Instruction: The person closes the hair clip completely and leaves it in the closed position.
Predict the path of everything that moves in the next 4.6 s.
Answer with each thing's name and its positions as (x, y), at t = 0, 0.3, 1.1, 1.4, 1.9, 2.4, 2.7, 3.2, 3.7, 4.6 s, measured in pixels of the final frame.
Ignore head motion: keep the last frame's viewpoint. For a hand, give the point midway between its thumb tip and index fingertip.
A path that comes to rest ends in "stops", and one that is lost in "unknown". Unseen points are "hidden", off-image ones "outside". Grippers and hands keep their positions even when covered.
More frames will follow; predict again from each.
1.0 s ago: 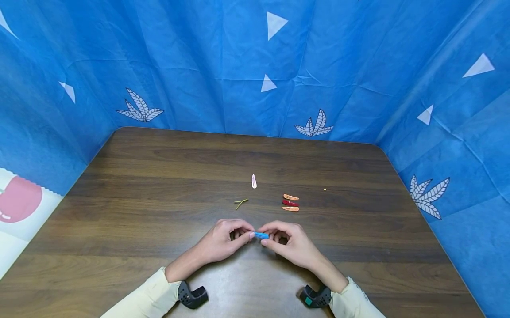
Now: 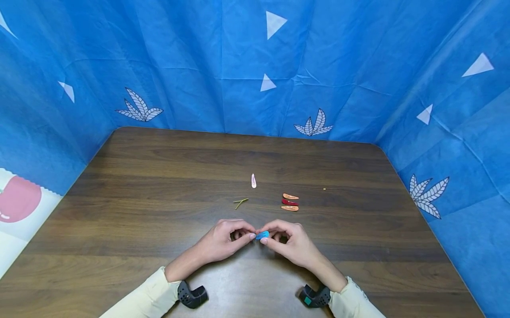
blue hair clip: (263, 235) (263, 233) (264, 236) (263, 236) (262, 235) (261, 235) (261, 235) (261, 235) (269, 228) (287, 214)
right hand: (260, 240) (259, 238) (259, 242) (258, 243) (260, 240) (262, 239) (264, 239) (267, 239) (275, 231) (293, 219)

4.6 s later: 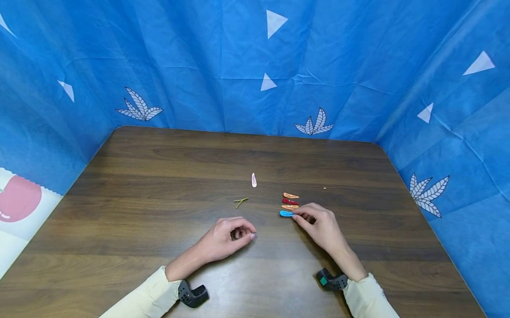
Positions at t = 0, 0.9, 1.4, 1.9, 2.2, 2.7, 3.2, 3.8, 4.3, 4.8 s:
right hand: (293, 218) (295, 215) (296, 214) (292, 213) (285, 213) (269, 208) (257, 203) (247, 202) (244, 202) (243, 204)

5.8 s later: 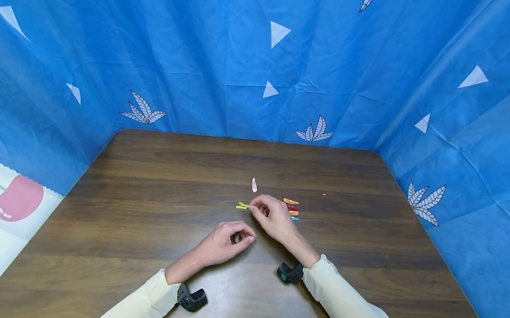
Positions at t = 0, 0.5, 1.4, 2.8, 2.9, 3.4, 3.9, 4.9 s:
yellow hair clip: (243, 207) (253, 211) (263, 227) (258, 235) stops
right hand: (249, 209) (259, 215) (271, 231) (262, 241) stops

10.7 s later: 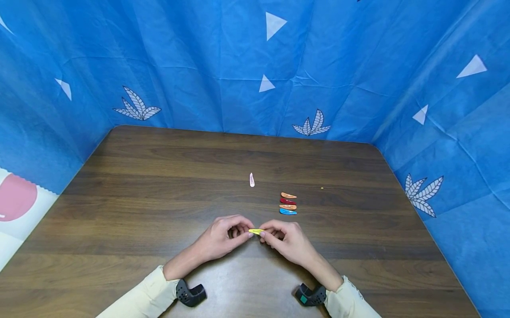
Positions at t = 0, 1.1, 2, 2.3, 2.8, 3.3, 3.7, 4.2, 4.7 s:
yellow hair clip: (256, 231) (258, 232) (259, 233) (259, 233) (259, 233) (263, 231) (268, 228) (275, 225) (281, 221)
right hand: (258, 237) (260, 236) (259, 239) (259, 238) (259, 238) (263, 235) (269, 232) (276, 228) (282, 225)

